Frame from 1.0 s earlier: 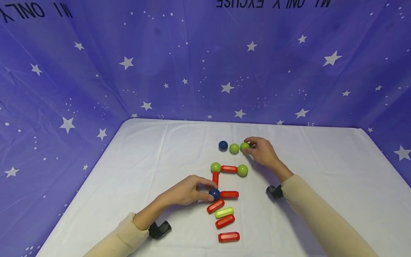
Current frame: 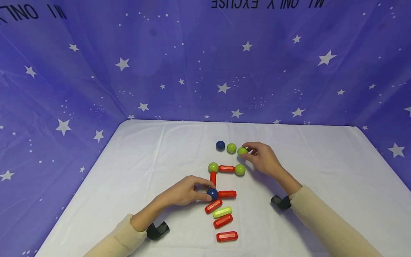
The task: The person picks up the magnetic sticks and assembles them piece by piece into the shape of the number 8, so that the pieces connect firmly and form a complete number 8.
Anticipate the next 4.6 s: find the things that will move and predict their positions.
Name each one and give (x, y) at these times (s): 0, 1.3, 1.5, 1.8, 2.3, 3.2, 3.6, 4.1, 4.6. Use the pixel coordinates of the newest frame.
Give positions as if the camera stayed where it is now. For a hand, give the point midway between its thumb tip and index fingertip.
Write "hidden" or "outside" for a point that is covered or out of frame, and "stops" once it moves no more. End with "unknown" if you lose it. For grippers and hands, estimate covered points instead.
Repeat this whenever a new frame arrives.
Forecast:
green magnetic ball: (242, 152) (242, 196) stops
right hand: (241, 152) (241, 198) (241, 199) (241, 199) (240, 198) (224, 216) stops

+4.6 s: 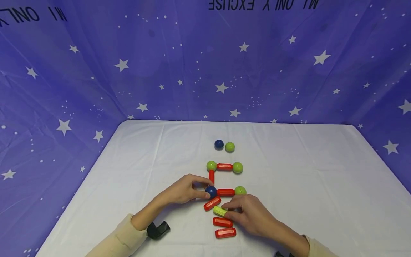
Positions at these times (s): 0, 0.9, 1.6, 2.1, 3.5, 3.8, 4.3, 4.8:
yellow-green magnetic stick: (221, 212) (244, 184) (247, 174) (245, 182) (244, 178) (242, 179) (239, 179) (237, 179)
right hand: (222, 215) (245, 188) (250, 176) (247, 176) (243, 175) (241, 176) (237, 177) (235, 178)

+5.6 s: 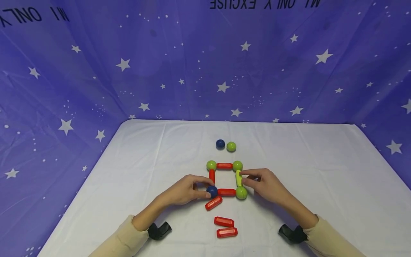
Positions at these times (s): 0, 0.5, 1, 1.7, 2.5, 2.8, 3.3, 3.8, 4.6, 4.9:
left hand: (212, 193) (212, 193) (212, 193) (210, 205) (214, 209) (214, 212) (216, 211) (215, 213) (214, 212) (213, 209)
right hand: (239, 179) (239, 195) stops

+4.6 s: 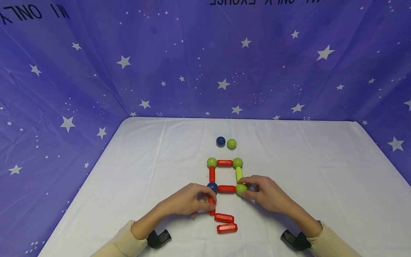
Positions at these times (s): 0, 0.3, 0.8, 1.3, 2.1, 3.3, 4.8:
left hand: (214, 208) (213, 206) (213, 206) (212, 205) (207, 175) (221, 140) (218, 143)

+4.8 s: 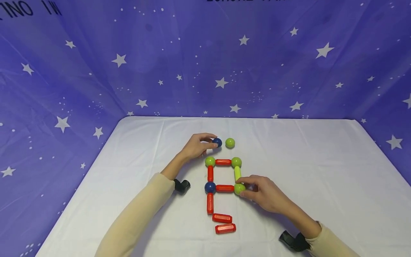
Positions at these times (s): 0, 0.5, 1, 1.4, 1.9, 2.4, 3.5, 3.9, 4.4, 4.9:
dark blue magnetic ball: (217, 143) (218, 150) (217, 165) (211, 178) (209, 191) (208, 208) (209, 221) stops
left hand: (216, 142) (216, 150) (216, 166) (209, 177) (208, 192) (207, 209) (208, 222) stops

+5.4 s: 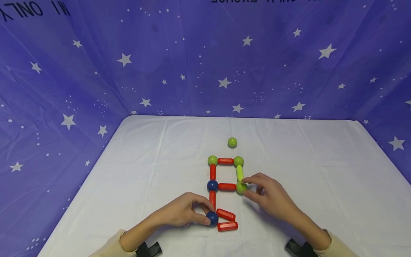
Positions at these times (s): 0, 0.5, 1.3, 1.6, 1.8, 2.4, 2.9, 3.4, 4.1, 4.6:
right hand: (242, 190) (233, 226) (229, 232) (229, 225) (230, 224) (228, 223) (227, 223) (228, 223) (241, 183) (241, 148)

